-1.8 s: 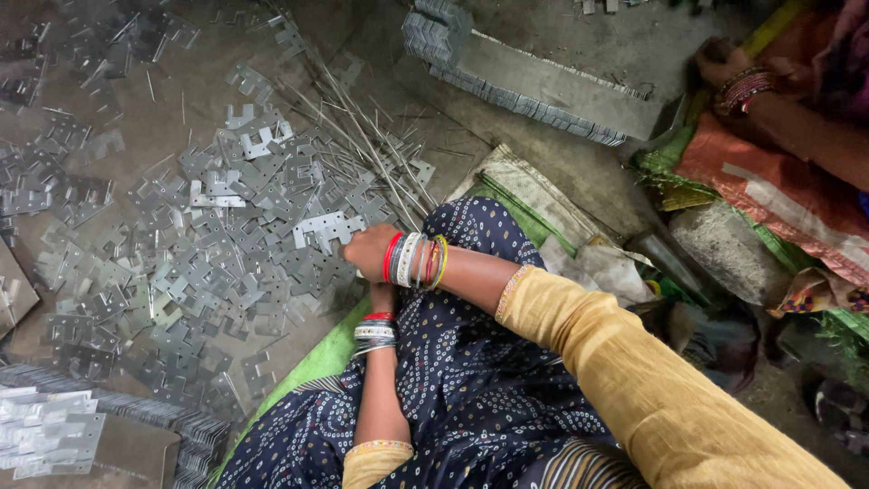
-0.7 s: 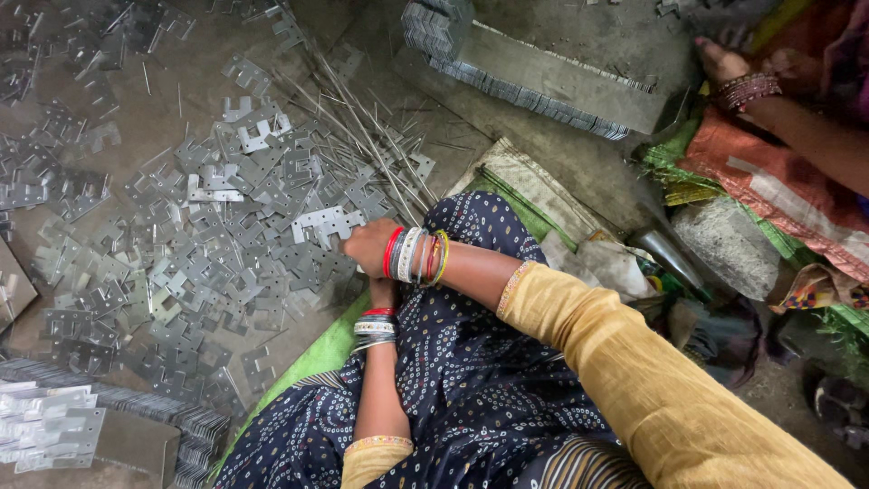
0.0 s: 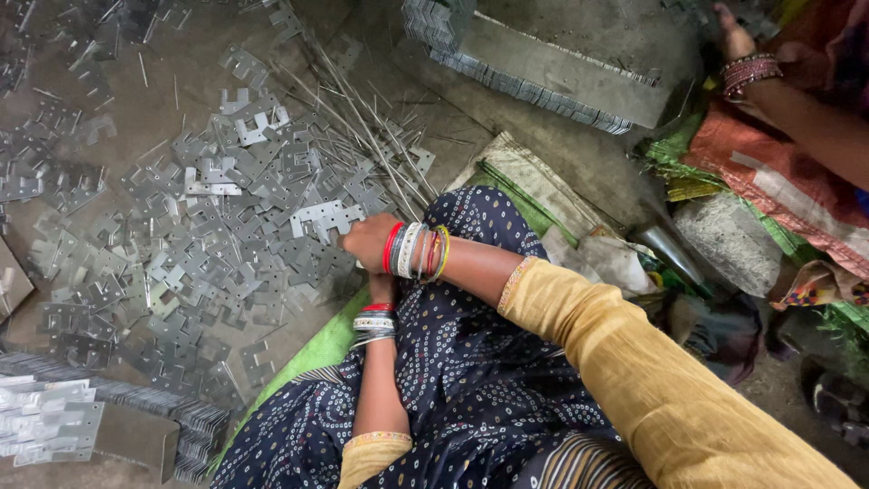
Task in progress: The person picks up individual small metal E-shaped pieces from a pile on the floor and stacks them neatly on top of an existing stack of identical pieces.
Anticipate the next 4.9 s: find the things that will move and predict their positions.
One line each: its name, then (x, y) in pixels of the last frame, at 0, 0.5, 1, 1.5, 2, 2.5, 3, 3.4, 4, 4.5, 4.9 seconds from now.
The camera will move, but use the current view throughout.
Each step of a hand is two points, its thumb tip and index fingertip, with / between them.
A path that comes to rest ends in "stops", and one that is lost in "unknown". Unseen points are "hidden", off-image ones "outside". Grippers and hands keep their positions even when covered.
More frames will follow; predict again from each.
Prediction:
left hand: (396, 251)/(391, 240) (395, 248)/(387, 233) (394, 248)/(382, 232) (395, 250)/(383, 233) (395, 250)/(383, 233) (396, 253)/(384, 233) (395, 247)/(391, 237) (393, 229)/(387, 216) (394, 218)/(380, 202) (386, 221)/(362, 204) (386, 225)/(371, 208)
right hand: (369, 255)/(357, 247) (368, 253)/(353, 243) (365, 253)/(350, 246) (363, 255)/(349, 247) (364, 254)/(347, 245) (361, 257)/(349, 249) (369, 251)/(358, 242) (362, 248)/(343, 237) (347, 250)/(326, 233) (347, 245)/(323, 222) (346, 259)/(324, 234)

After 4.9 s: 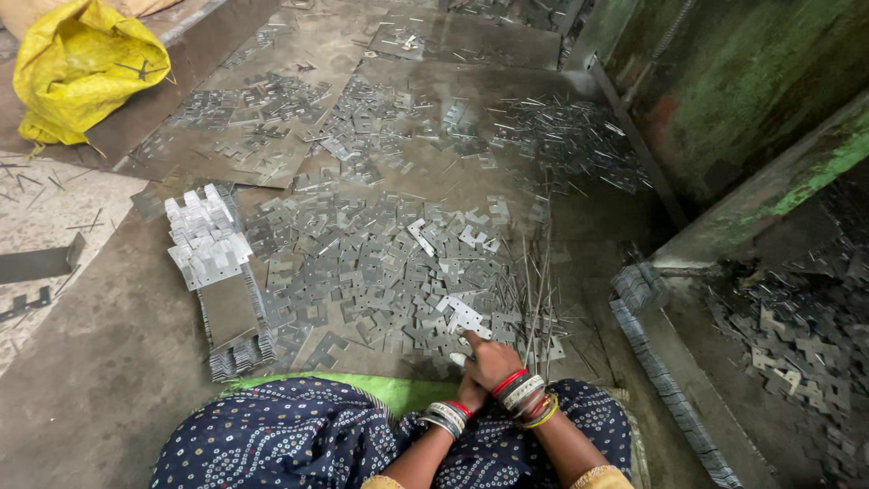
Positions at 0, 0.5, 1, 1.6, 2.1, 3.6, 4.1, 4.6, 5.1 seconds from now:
left hand: (503, 368)/(501, 349) (505, 369)/(503, 350) (506, 366)/(508, 349) (502, 357)/(506, 347) (456, 344)/(456, 349) (405, 363)/(396, 371) (427, 372)/(422, 375) (440, 375)/(432, 378) (433, 375)/(429, 344)
right hand: (468, 361)/(468, 334) (470, 360)/(471, 330) (472, 360)/(474, 331) (475, 356)/(480, 313) (486, 353)/(499, 315) (387, 409)/(352, 369) outside/(204, 456) outside (448, 368)/(446, 335)

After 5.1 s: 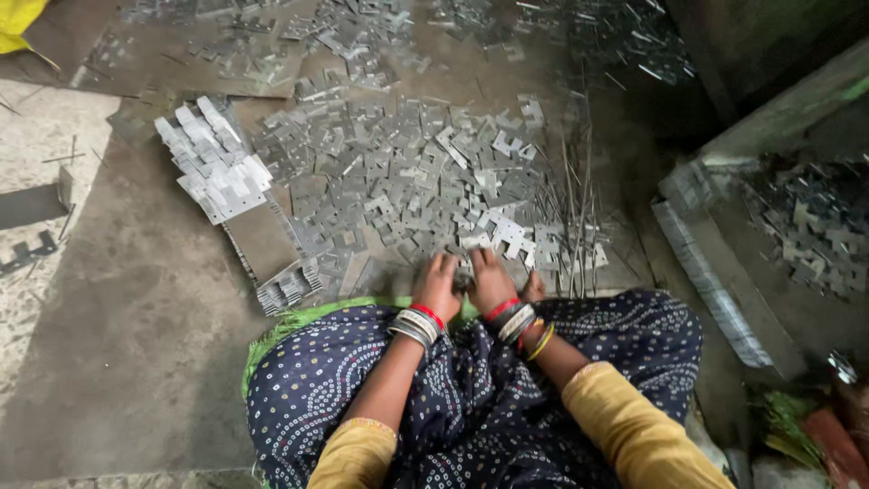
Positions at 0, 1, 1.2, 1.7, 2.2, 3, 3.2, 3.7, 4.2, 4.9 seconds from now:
left hand: (458, 291)/(454, 260) (439, 306)/(442, 286) (437, 315)/(442, 297) (438, 316)/(440, 298) (437, 312)/(439, 286) (435, 301)/(445, 267) (436, 299)/(443, 274) (438, 301)/(442, 284) (443, 301)/(448, 288) (460, 298)/(466, 283)
right hand: (472, 284)/(471, 251) (433, 299)/(448, 257) (428, 301)/(427, 270) (432, 301)/(423, 273) (432, 299)/(427, 277) (431, 298)/(428, 289) (431, 297)/(426, 289) (431, 298)/(433, 297) (433, 298)/(433, 293) (460, 303)/(460, 298)

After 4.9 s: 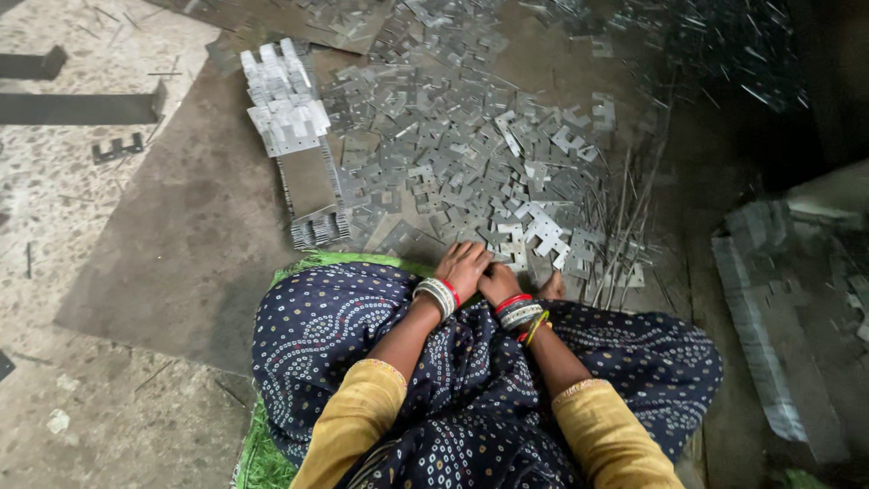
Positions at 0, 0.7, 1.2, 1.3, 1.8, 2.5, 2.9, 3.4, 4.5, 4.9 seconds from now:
shiny E-shaped metal piece: (545, 231) (553, 211) (558, 210) (553, 213) (551, 225) (545, 233) hidden hidden hidden hidden
small stack of E-shaped metal pieces: hidden hidden hidden hidden hidden hidden (470, 224) (461, 225) (441, 215) (428, 212)
left hand: (479, 269)/(488, 255) (436, 205)/(434, 203) (473, 236)/(469, 236) (472, 235)/(468, 235) (472, 238)/(468, 239) (473, 242)/(468, 242) (451, 203)/(474, 218) (463, 223)/(462, 216) (440, 208)/(438, 205) (426, 204)/(425, 204)
right hand: (479, 276)/(481, 272) (558, 228)/(557, 214) (556, 232)/(563, 204) (556, 233)/(564, 206) (558, 239)/(567, 222) (549, 233)/(562, 215) (523, 236)/(529, 209) (526, 239)/(532, 222) (478, 240)/(477, 232) (489, 200)/(488, 187)

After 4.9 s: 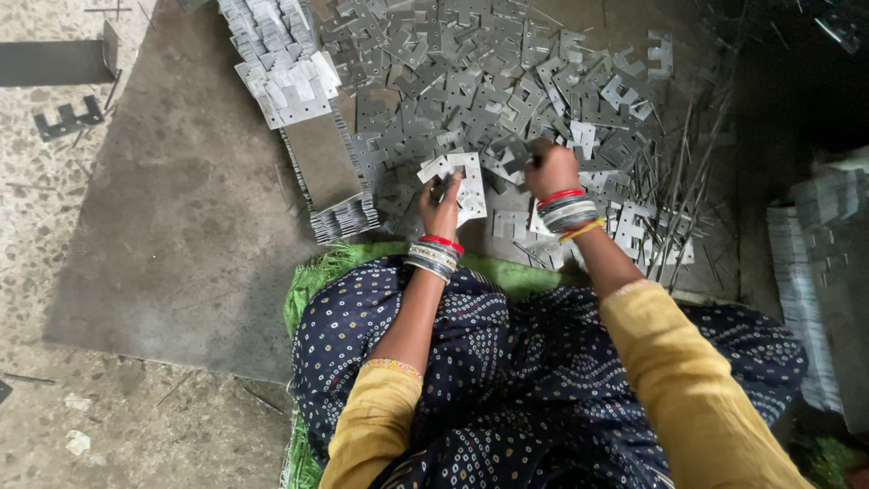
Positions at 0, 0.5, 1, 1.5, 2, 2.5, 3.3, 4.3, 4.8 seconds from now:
small stack of E-shaped metal pieces: (459, 185) (466, 188) (464, 188) (473, 191) (468, 197) stops
E-shaped metal piece: hidden hidden hidden hidden hidden hidden hidden (526, 192) (521, 223)
left hand: (458, 176)/(455, 174) (466, 183)/(458, 177) (463, 182)/(458, 181) (475, 190)/(469, 182) (450, 174)/(459, 173) (477, 196)/(473, 190) (474, 176)/(480, 179) (463, 174)/(470, 175) (485, 193)/(487, 198)
right hand: (528, 168)/(527, 152) (506, 185)/(499, 159) (518, 185)/(515, 170) (523, 179)/(506, 160) (539, 182)/(539, 158) (534, 215)/(553, 203) (530, 224)/(526, 199) (548, 200)/(542, 192) (532, 238)/(528, 209)

